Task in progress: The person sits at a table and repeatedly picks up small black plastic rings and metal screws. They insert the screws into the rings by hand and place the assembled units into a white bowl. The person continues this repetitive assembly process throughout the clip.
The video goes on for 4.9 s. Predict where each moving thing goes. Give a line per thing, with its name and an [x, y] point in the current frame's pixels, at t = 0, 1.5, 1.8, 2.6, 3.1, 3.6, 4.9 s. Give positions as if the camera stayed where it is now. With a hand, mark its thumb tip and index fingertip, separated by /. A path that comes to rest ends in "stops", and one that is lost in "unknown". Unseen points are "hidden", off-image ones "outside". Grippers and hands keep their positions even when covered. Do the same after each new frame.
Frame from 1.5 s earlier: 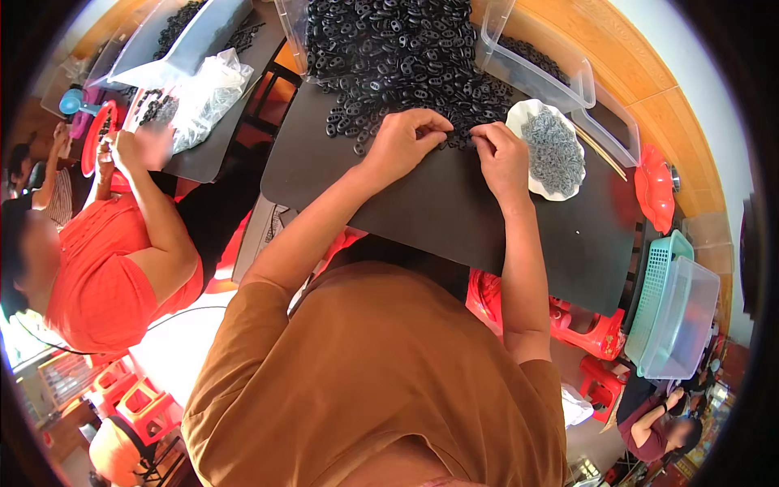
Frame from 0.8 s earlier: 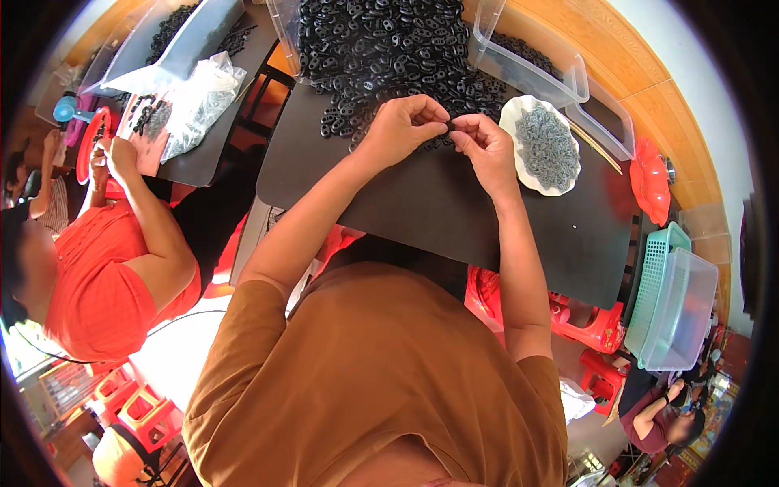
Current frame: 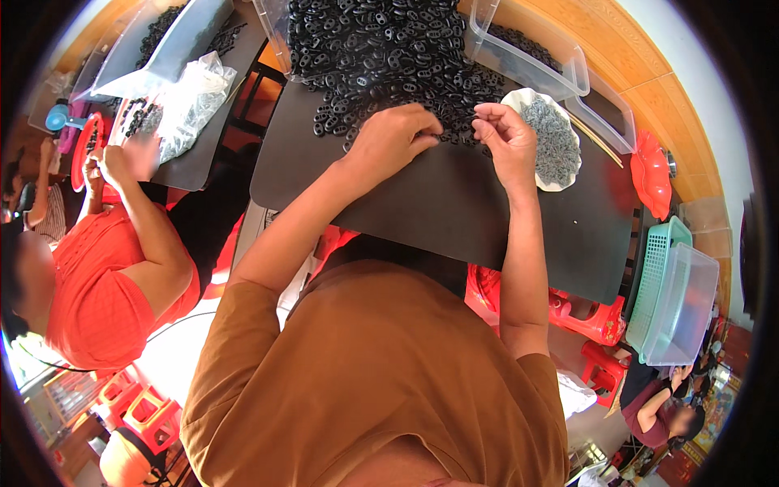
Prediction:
small black plastic insert: hidden [446, 108] [442, 107] [455, 123] [461, 129] [455, 126] [454, 130]
left hand: [432, 141]/[435, 129] [442, 115]/[451, 106] [442, 114]/[446, 106] [446, 126]/[449, 121] [449, 133]/[452, 126] stops
right hand: [476, 119]/[474, 111] [474, 133]/[475, 130] [472, 140]/[477, 138] [472, 123]/[471, 116] [469, 124]/[469, 123] [464, 128]/[466, 125] [461, 131]/[462, 129]

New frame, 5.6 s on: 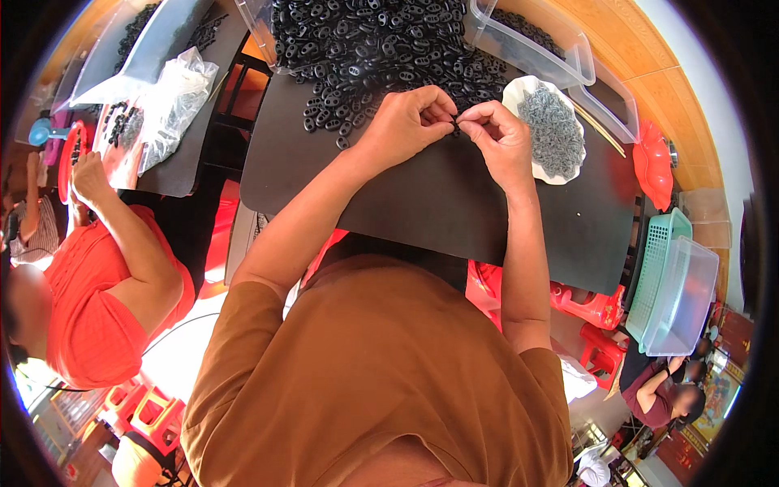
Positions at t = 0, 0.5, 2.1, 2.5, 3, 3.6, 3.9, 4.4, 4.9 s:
small black plastic insert: [455, 122] [455, 123] [455, 123] [455, 125] [454, 118] [434, 132] [424, 138] [427, 134] [432, 132]
black oval plastic ring: hidden hidden hidden hidden hidden hidden [392, 137] [421, 127] [416, 128]
left hand: [449, 127]/[448, 114] [449, 129]/[448, 115] [446, 127]/[442, 117] [446, 128]/[442, 120] [446, 119]/[443, 112] [344, 157]/[347, 144] [385, 141]/[390, 129] [411, 132]/[418, 115] [412, 131]/[422, 117]
right hand: [462, 123]/[465, 119] [462, 125]/[465, 120] [467, 122]/[464, 114] [461, 123]/[464, 125] [451, 122]/[453, 119] [437, 133]/[439, 132] [429, 140]/[425, 134] [427, 143]/[430, 129] [432, 140]/[436, 128]

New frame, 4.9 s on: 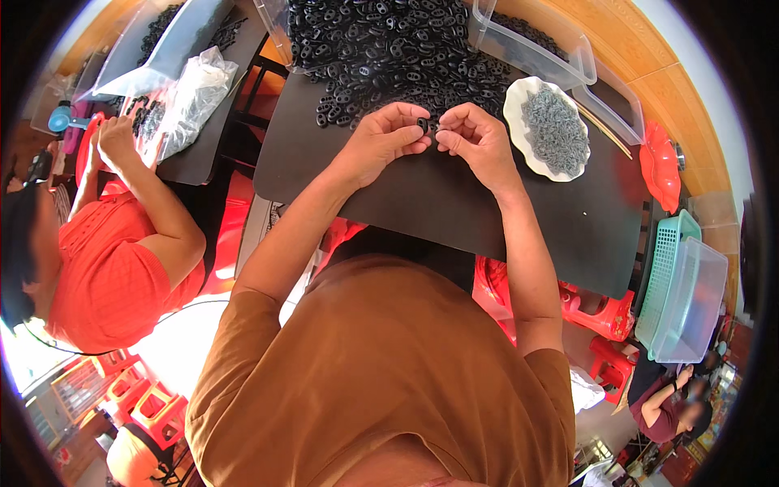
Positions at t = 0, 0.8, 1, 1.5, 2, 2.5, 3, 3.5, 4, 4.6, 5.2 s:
black oval plastic ring: [422, 125] [426, 125] [427, 128] [421, 141] [424, 152] [426, 154] [428, 157] stops
left hand: [418, 128]/[428, 115] [419, 129]/[425, 118] [419, 130]/[425, 120] [414, 143]/[418, 135] [416, 154]/[422, 142] [417, 153]/[420, 146] [418, 157]/[423, 150] stops
right hand: [438, 136]/[441, 125] [434, 141]/[444, 133] [433, 141]/[443, 132] [420, 152]/[431, 140] [426, 159]/[433, 149] [431, 160]/[436, 152] [432, 159]/[436, 154] [435, 161]/[436, 158] stops

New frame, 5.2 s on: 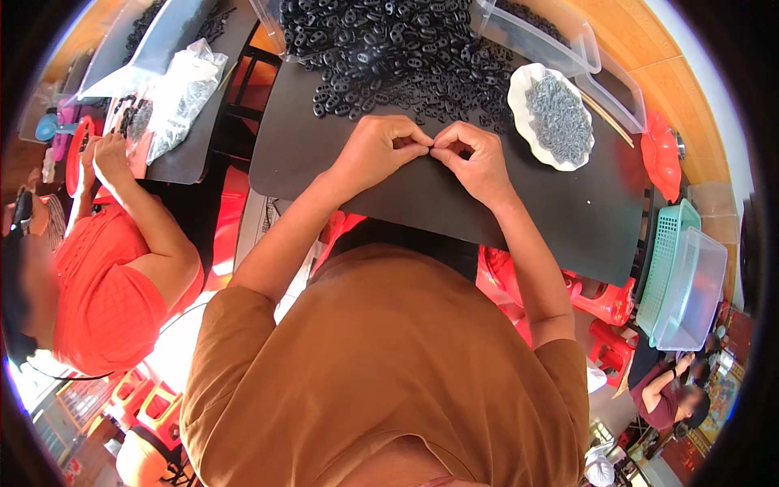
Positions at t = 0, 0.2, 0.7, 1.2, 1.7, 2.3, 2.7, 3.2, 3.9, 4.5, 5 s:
black oval plastic ring: [431, 149] [449, 139] hidden hidden hidden hidden hidden hidden hidden hidden hidden
small black plastic insert: hidden hidden hidden hidden [425, 113] [435, 115] [461, 98] [460, 102] [461, 107] [461, 97] [460, 98]
left hand: [423, 145]/[424, 141] [420, 138]/[425, 132] [413, 160]/[418, 155] [433, 127]/[432, 115] [422, 115]/[425, 108] [430, 117]/[430, 110] [459, 102]/[456, 95] [453, 107]/[460, 101] [457, 111]/[461, 103] [457, 104]/[461, 97] [455, 104]/[459, 97]
right hand: [437, 151]/[441, 149] [455, 139]/[454, 132] [516, 53]/[517, 40] [532, 111]/[533, 106] [538, 109]/[536, 105] [540, 103]/[543, 102] [548, 101]/[548, 99] [548, 106]/[548, 101] [536, 122]/[534, 115] [539, 125]/[538, 120] [540, 118]/[539, 115]

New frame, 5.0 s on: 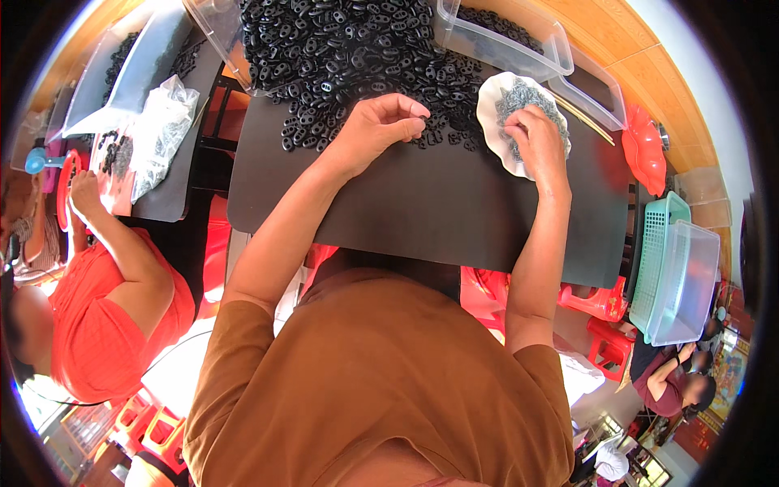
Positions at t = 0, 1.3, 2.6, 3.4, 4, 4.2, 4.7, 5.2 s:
small black plastic insert: [426, 119] [428, 120] [451, 121] stops
left hand: [421, 126]/[425, 119] [422, 126]/[425, 119] [448, 124]/[449, 123] stops
right hand: [513, 128]/[511, 126] [511, 118]/[514, 117] [453, 120]/[456, 117] [508, 110]/[510, 103] [450, 123]/[452, 121] [451, 125]/[449, 120] [451, 120]/[455, 119] [451, 123]/[457, 115]

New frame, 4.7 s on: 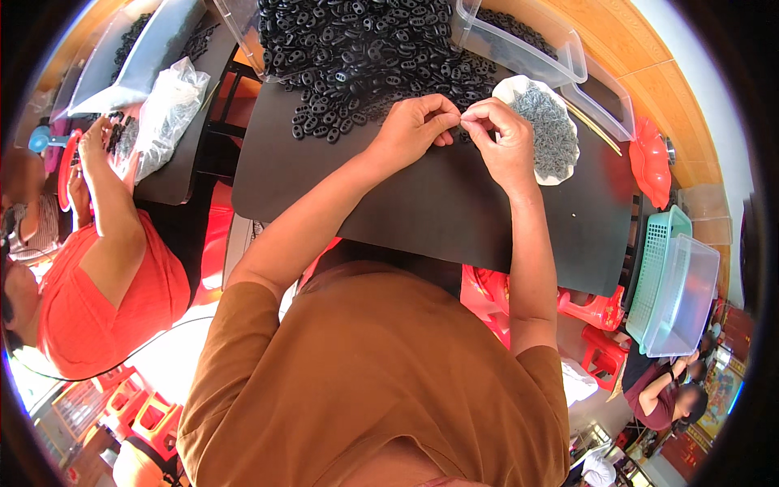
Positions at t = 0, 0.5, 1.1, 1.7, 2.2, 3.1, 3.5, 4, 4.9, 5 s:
small black plastic insert: [461, 118] [462, 119] [449, 167] [449, 167] [449, 167] [449, 167] [451, 140] [452, 102] [447, 97] [447, 95]
left hand: [457, 116]/[457, 122] [457, 119]/[456, 120] [458, 121]/[461, 119] [459, 122]/[459, 118] [459, 124]/[457, 123] [460, 128]/[463, 118] [445, 168]/[453, 162] [443, 105]/[447, 96] [438, 99]/[441, 95] [437, 96]/[440, 92]
right hand: [463, 119]/[467, 117] [463, 122]/[470, 115] [464, 118]/[473, 114] [466, 120]/[474, 114] [484, 109]/[485, 106] [473, 121]/[474, 113] [512, 106]/[507, 100] [481, 92]/[478, 81] [456, 99]/[453, 96] [461, 97]/[457, 93]

